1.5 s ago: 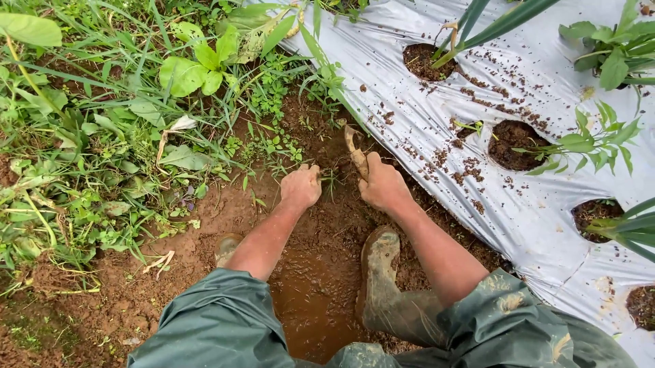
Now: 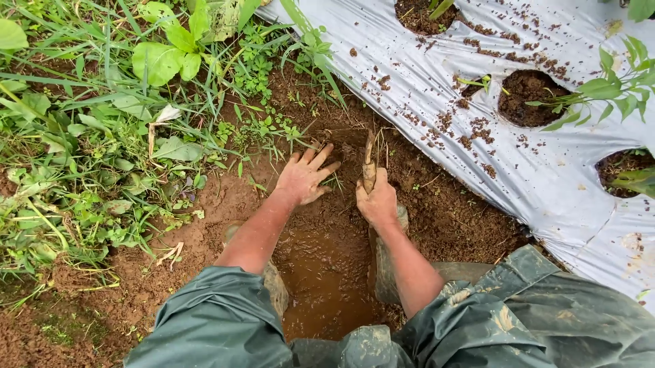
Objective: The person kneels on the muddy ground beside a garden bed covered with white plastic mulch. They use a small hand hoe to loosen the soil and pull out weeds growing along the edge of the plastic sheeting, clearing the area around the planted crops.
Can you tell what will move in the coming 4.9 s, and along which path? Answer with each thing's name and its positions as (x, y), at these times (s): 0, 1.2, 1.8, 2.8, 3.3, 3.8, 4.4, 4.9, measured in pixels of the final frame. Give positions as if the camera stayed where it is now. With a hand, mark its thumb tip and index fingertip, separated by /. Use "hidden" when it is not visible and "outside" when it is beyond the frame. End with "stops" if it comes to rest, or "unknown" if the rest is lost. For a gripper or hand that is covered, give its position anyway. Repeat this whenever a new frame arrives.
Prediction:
small hand hoe with wooden handle: (368, 169) (357, 165) (324, 167) (309, 160) (303, 158) (313, 176) (303, 184) (284, 173)
left hand: (330, 189)/(338, 163) (287, 152)/(287, 143) (267, 150)/(266, 150) (263, 149)/(263, 154) (265, 157)/(267, 162) (265, 160)/(264, 166) (192, 205)/(189, 204) (230, 194)/(241, 178)
right hand: (355, 184)/(367, 181) (337, 174)/(352, 174) (306, 170)/(316, 172) (287, 169)/(300, 170) (288, 165)/(297, 167) (297, 185)/(308, 183) (291, 199)/(298, 196) (274, 188)/(281, 184)

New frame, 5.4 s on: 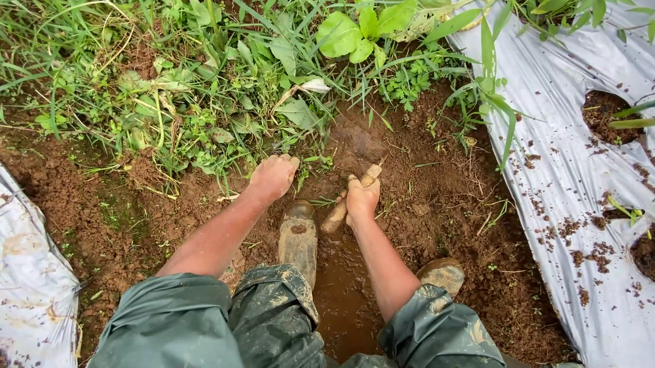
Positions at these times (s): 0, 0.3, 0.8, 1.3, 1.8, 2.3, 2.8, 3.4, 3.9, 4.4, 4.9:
small hand hoe with wooden handle: (372, 172) (365, 176) (390, 172) (375, 189) (405, 229) (449, 193) (442, 187) (460, 184) (415, 170) (401, 98) (376, 111)
left hand: (287, 169)/(289, 173) (285, 166)/(288, 169) (301, 171)/(309, 169) (304, 174)/(306, 164) (333, 203)/(346, 202) (368, 223)/(383, 224) (308, 149)/(315, 146) (299, 143)/(298, 140) (340, 111)/(350, 105) (322, 100)/(321, 97) (319, 102)/(321, 100)
right hand: (355, 178)/(362, 180) (350, 186)/(357, 186) (369, 176)/(376, 178) (358, 202)/(365, 202) (388, 236)/(395, 237) (433, 211)/(448, 210) (428, 209)/(441, 205) (430, 192)/(447, 198) (391, 177)/(403, 181) (374, 103)/(391, 105) (354, 128)/(368, 125)

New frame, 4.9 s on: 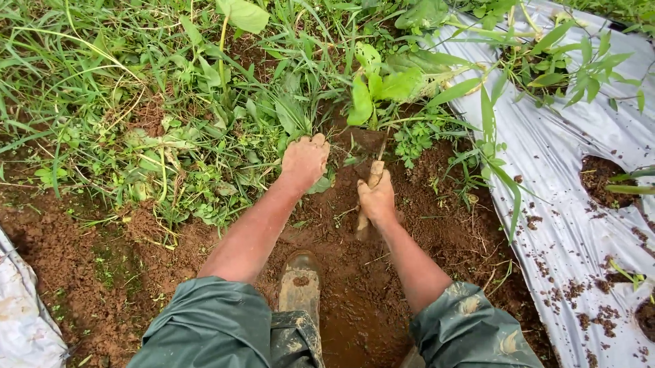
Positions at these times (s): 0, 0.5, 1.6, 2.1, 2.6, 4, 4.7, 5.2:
small hand hoe with wooden handle: (377, 168) (387, 177) (383, 115) (368, 101) (370, 94) (343, 121) (377, 53) (371, 64)
bunch of grass and broad-leaved weeds: (295, 121) (279, 128) (267, 131) (261, 128) (257, 128) (285, 99) (271, 112) (271, 115)
left hand: (320, 157)/(322, 154) (293, 167)/(299, 163) (285, 168)/(286, 168) (280, 163)/(288, 163) (276, 166)/(285, 163) (292, 103)/(294, 75) (295, 123)/(293, 127) (295, 127)/(293, 130)
right hand: (355, 183)/(368, 180) (369, 187)/(376, 186) (361, 126)/(377, 121) (350, 117)/(359, 114) (341, 126)/(352, 129) (325, 143)/(335, 137) (342, 99)/(340, 109) (340, 108)/(343, 112)

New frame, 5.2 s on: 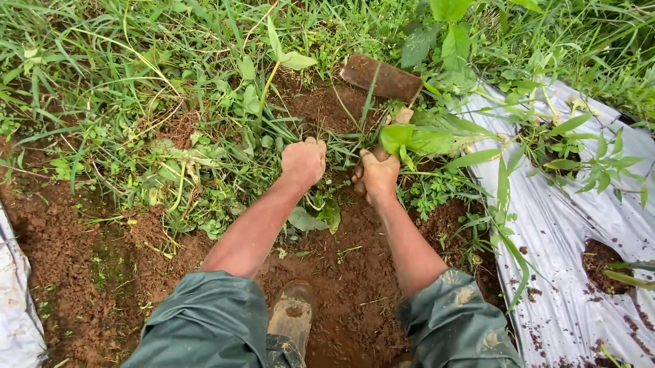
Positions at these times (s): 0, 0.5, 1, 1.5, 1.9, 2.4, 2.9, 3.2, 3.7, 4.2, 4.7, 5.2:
small hand hoe with wooden handle: (403, 116) (376, 162) (380, 168) (397, 196) (397, 209) (391, 213) (389, 215) (384, 208) (360, 187) (348, 204) (348, 196) (326, 188)
bunch of grass and broad-leaved weeds: (299, 143) (303, 154) (298, 174) (286, 194) (285, 197) (277, 203) (271, 181) (246, 180) (185, 178) (185, 187) (179, 195) (161, 187)
left hand: (318, 157)/(314, 159) (317, 168)/(316, 170) (313, 192)/(313, 193) (290, 206)/(296, 205) (292, 213)/(292, 212) (285, 227)/(284, 225) (298, 178)/(291, 154) (255, 203)/(253, 203) (180, 205)/(176, 206) (187, 219)/(195, 210) (191, 229)/(189, 212) (183, 221)/(178, 205)
right hand: (366, 150)/(368, 153) (361, 196)/(369, 188) (357, 204)/(365, 199) (368, 229)/(375, 220) (366, 238)/(373, 234) (361, 241)/(370, 234) (359, 244)/(368, 238) (354, 239)/(362, 235) (329, 219)/(338, 212) (328, 243)/(334, 240) (317, 226)/(325, 223) (293, 217)/(301, 214)

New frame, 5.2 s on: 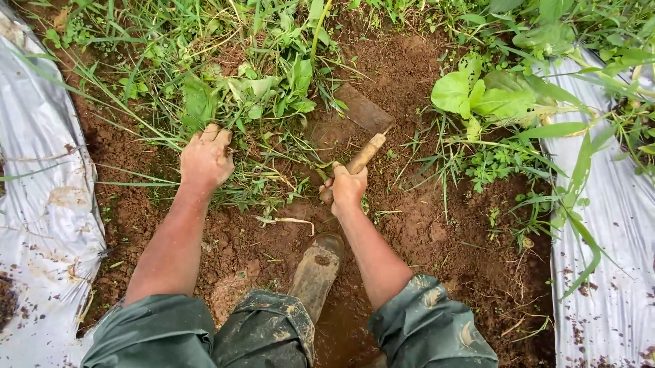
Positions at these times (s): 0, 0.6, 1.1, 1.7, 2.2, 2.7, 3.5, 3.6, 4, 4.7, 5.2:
small hand hoe with wooden handle: (377, 141) (374, 199) (418, 167) (372, 186) (412, 232) (291, 153) (420, 184) (413, 186) (391, 186) (428, 218) (465, 255)
bunch of grass and broad-leaved weeds: (215, 118) (229, 122) (238, 130) (231, 128) (278, 158) (215, 111) (224, 141) (224, 141) (208, 113) (238, 103) (238, 103)
left hand: (232, 155)/(228, 139) (257, 169)/(251, 145) (245, 180)/(267, 159) (247, 170)/(255, 159) (296, 195)/(313, 196) (231, 132)/(230, 132) (256, 231)/(290, 208) (273, 237)/(308, 223) (260, 149)/(277, 134) (308, 146)/(303, 139) (467, 202)/(467, 189)
right hand: (338, 166)/(346, 165) (370, 241)/(376, 236) (389, 201)/(396, 201) (370, 232)/(375, 225) (376, 265)/(382, 258) (274, 202)/(282, 197) (380, 207)/(389, 206) (374, 213)/(385, 211) (360, 219)/(369, 220) (392, 238)/(399, 236) (427, 260)/(433, 263)

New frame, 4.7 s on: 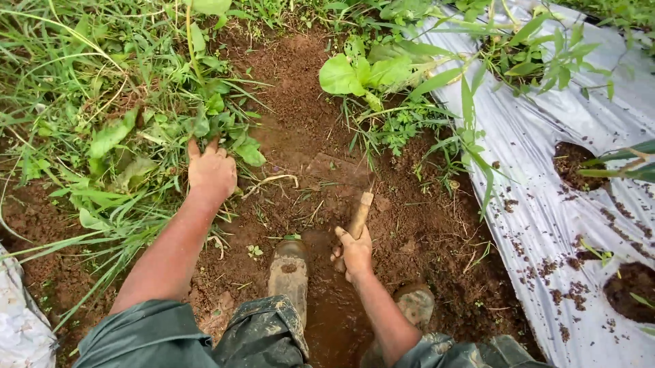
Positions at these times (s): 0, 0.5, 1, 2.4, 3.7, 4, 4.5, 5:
small hand hoe with wooden handle: (366, 199) (411, 220) (418, 221) (410, 222) (405, 222) (406, 224) (406, 226) (427, 229)
small weed with pointed leaves: (467, 141) (467, 141) (466, 149) (436, 164) hidden hidden hidden hidden
small weed with frilly leaves: (397, 128) (397, 128) (397, 128) (397, 128) (393, 136) (410, 135) (419, 146) hidden
left hand: (234, 171)/(228, 166) (388, 174)/(386, 162) (456, 171)/(454, 148) (431, 164)/(431, 160) (383, 148)/(397, 141) (407, 150)/(420, 139) (415, 158)/(426, 153) (399, 149)/(422, 124)
right hand: (341, 229)/(347, 225) (379, 237)/(386, 238) (388, 240)/(395, 241) (383, 240)/(390, 237) (377, 237)/(383, 237) (375, 239)/(382, 239) (376, 240)/(382, 239) (394, 238)/(412, 234)

